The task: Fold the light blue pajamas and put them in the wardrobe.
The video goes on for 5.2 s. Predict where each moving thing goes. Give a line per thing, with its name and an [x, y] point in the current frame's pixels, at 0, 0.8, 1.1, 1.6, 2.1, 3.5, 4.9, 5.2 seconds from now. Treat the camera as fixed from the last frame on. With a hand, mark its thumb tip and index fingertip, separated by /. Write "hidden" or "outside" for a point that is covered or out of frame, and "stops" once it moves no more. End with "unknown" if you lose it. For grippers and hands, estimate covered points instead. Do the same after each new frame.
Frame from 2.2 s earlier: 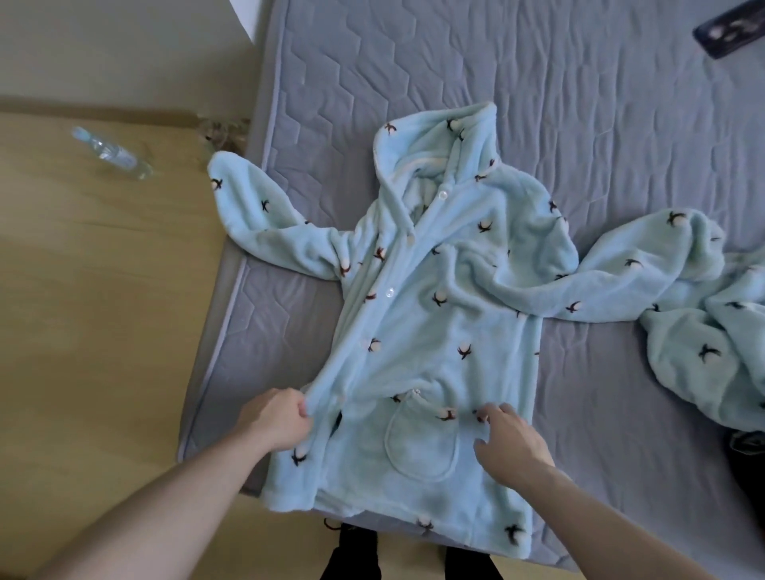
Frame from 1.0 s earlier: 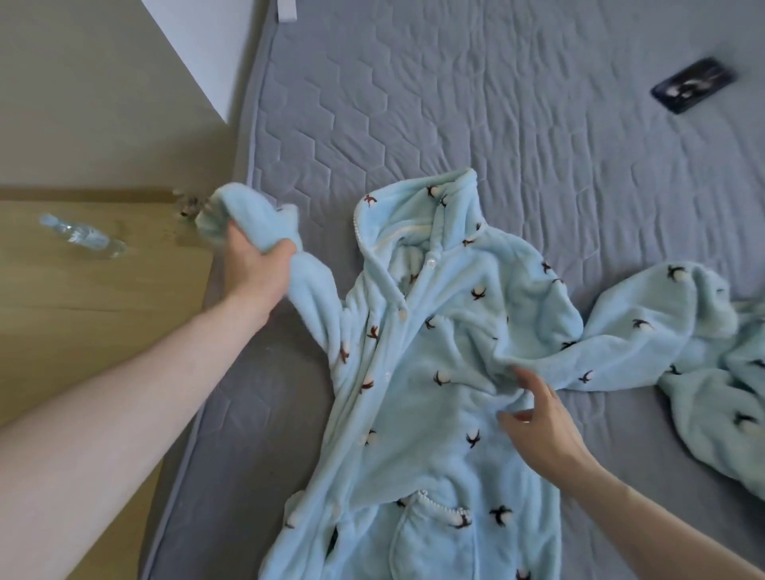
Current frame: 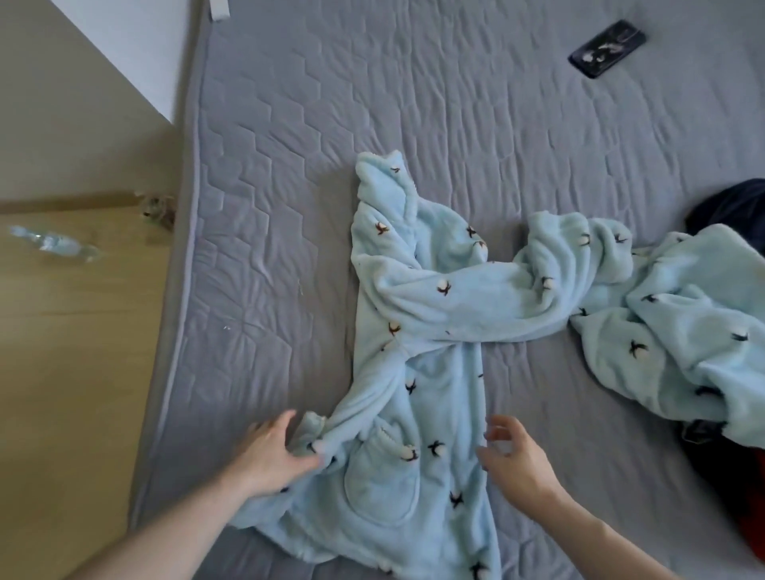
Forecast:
light blue hooded pajama top: [412, 359] [423, 376] [428, 374] [429, 353] [437, 336] [416, 341] [445, 453] [433, 422]
left hand: [324, 456]/[294, 415] outside/[488, 574] [448, 563]/[463, 536] [384, 265]/[372, 285] [427, 258]/[430, 218] [361, 256]/[337, 249] [412, 461]/[417, 463] [447, 479]/[464, 484]
right hand: [477, 446]/[485, 422] [492, 470]/[480, 467] [489, 476]/[501, 477] [546, 280]/[553, 304] [561, 271]/[568, 274] [406, 265]/[421, 252] [449, 351]/[472, 304] [470, 407]/[466, 365]

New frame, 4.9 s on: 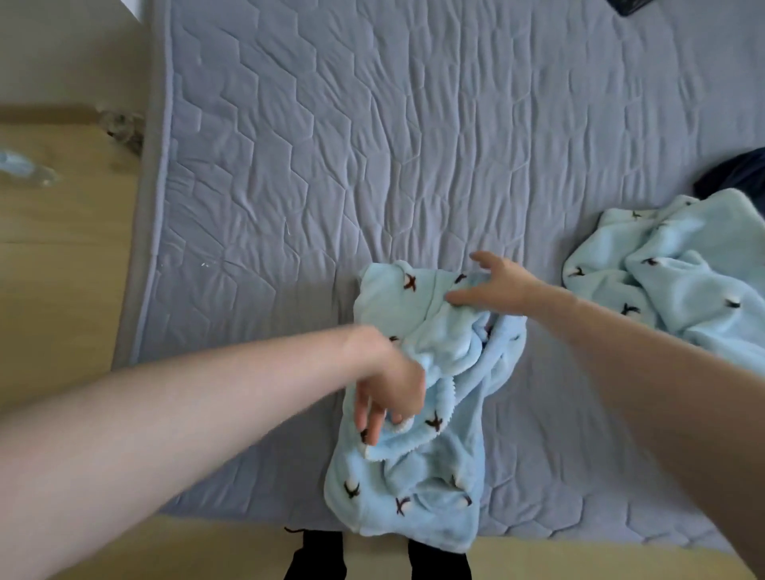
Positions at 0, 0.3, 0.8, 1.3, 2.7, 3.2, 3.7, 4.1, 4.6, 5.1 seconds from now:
light blue hooded pajama top: [433, 401] [420, 371] [420, 397] [423, 470] [402, 481] [401, 470] outside hidden hidden hidden
left hand: [400, 407]/[404, 409] [435, 424]/[452, 430] [408, 333]/[415, 303] [358, 509]/[391, 497] [373, 499]/[360, 455] [371, 474]/[359, 459] outside/[235, 558] unknown
right hand: [444, 300]/[471, 255] [461, 358]/[457, 318] [457, 334]/[461, 319] [466, 562]/[454, 517] [465, 480]/[461, 463] [442, 453]/[430, 467] [438, 574]/[418, 527] unknown

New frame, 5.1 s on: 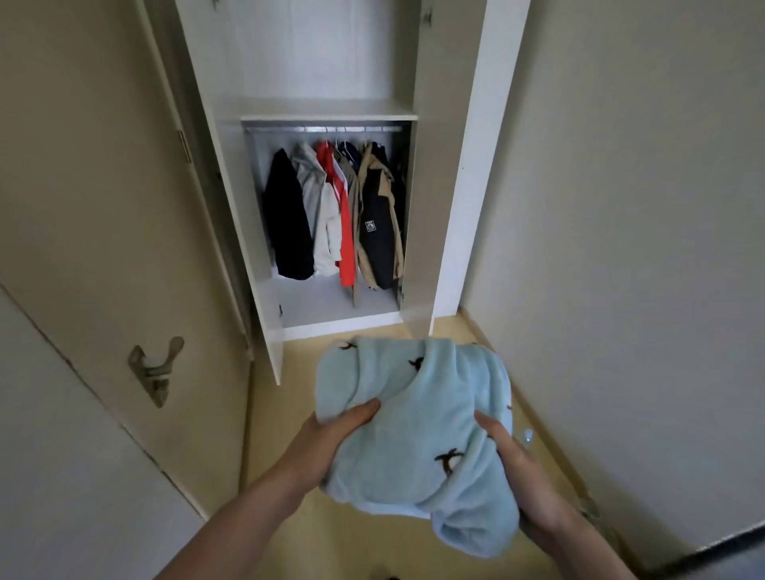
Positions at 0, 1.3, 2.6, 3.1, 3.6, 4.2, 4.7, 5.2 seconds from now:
light blue hooded pajama top: [418, 433] [336, 117] [300, 84] [289, 84] [285, 80] [280, 70] [271, 72] [272, 72]
left hand: [370, 408]/[363, 400] [316, 102]/[314, 117] [287, 63]/[284, 83] [274, 68]/[258, 92] [270, 70]/[264, 85] [285, 84]/[282, 69] [277, 89]/[271, 72] [275, 96]/[270, 73]
right hand: [473, 415]/[455, 412] [367, 111]/[366, 122] [318, 78]/[318, 93] [304, 75]/[311, 90] [302, 72]/[308, 86] [294, 81]/[301, 74] [288, 85]/[295, 80] [293, 87]/[303, 83]

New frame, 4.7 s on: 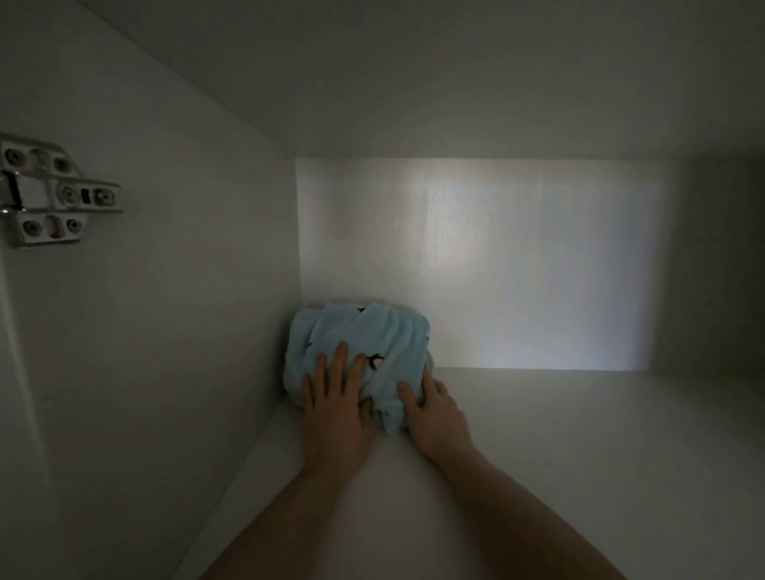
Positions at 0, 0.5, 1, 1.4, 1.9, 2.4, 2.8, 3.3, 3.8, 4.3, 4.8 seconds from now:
left hand: [368, 395]/[359, 351] [361, 406]/[357, 350] [365, 455]/[378, 376] outside unknown
right hand: [401, 384]/[421, 360] [415, 389]/[441, 368] [446, 517]/[452, 459] outside unknown

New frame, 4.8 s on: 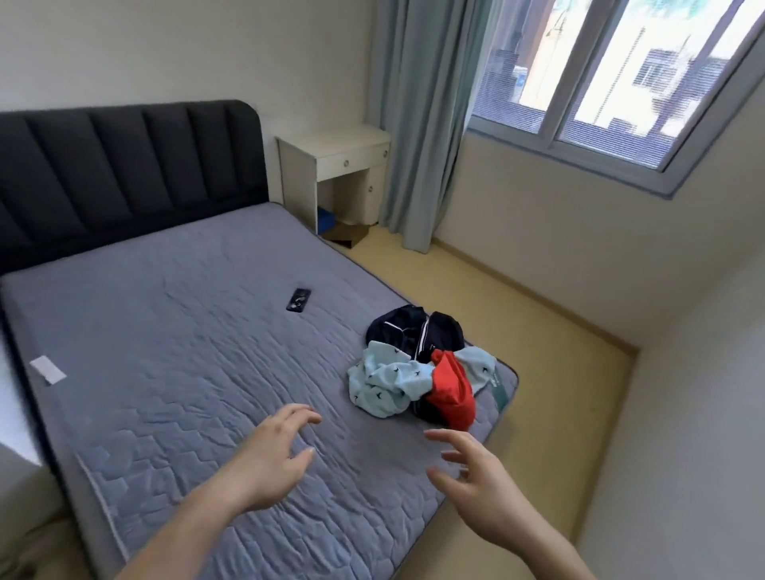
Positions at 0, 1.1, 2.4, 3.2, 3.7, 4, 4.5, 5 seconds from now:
light blue pajama pants: [390, 378] [390, 378] [332, 305] [318, 381] [286, 374] [278, 422] [246, 363] [251, 340]
red garment: [451, 390] [451, 390] [349, 347] [370, 442] stops
left hand: [314, 445]/[322, 418] [345, 399]/[344, 393] [328, 313]/[307, 290] [293, 348]/[295, 345] [262, 259]/[286, 271] [185, 281]/[199, 304] [187, 214]/[231, 224] [235, 202]/[261, 210]
right hand: [427, 465]/[424, 433] [405, 390]/[407, 380] [392, 242]/[373, 247] [353, 272]/[336, 267] [333, 349]/[321, 335] [356, 297]/[355, 308] [261, 383]/[254, 352] [304, 318]/[299, 293]

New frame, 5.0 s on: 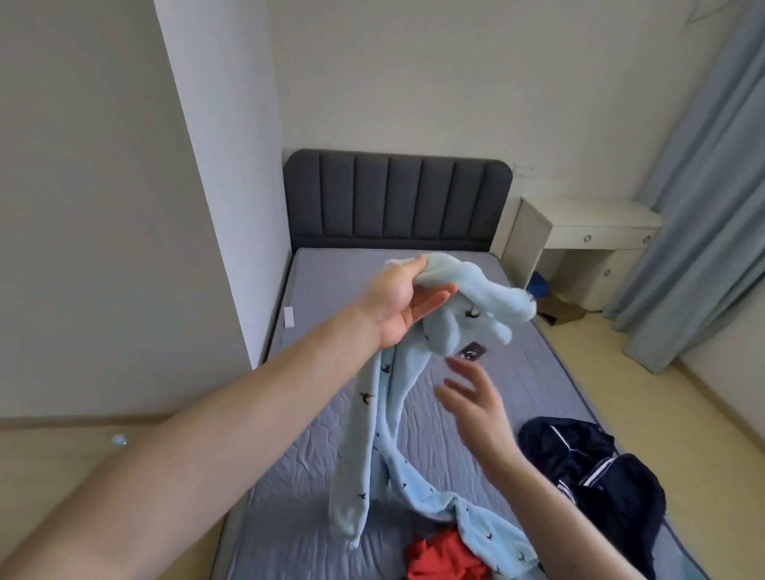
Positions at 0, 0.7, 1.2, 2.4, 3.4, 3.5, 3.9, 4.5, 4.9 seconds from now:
light blue pajama pants: [400, 371] [439, 453] [443, 462] [401, 523] [410, 455] [414, 414] [419, 211] [389, 354] [371, 502]
left hand: [422, 258]/[441, 271] [385, 418]/[390, 405] [450, 535]/[426, 500] [402, 413]/[417, 417] [311, 373]/[314, 382] [321, 320]/[328, 327] [324, 65]/[338, 66] [316, 348]/[315, 355] [310, 538]/[313, 545]
right hand: [436, 383]/[444, 358] [492, 355]/[472, 366] [472, 340]/[452, 344] [414, 459]/[416, 464] [517, 385]/[507, 390] [515, 333]/[506, 332] [560, 127]/[552, 106] [480, 350]/[470, 344] [447, 534]/[449, 535]

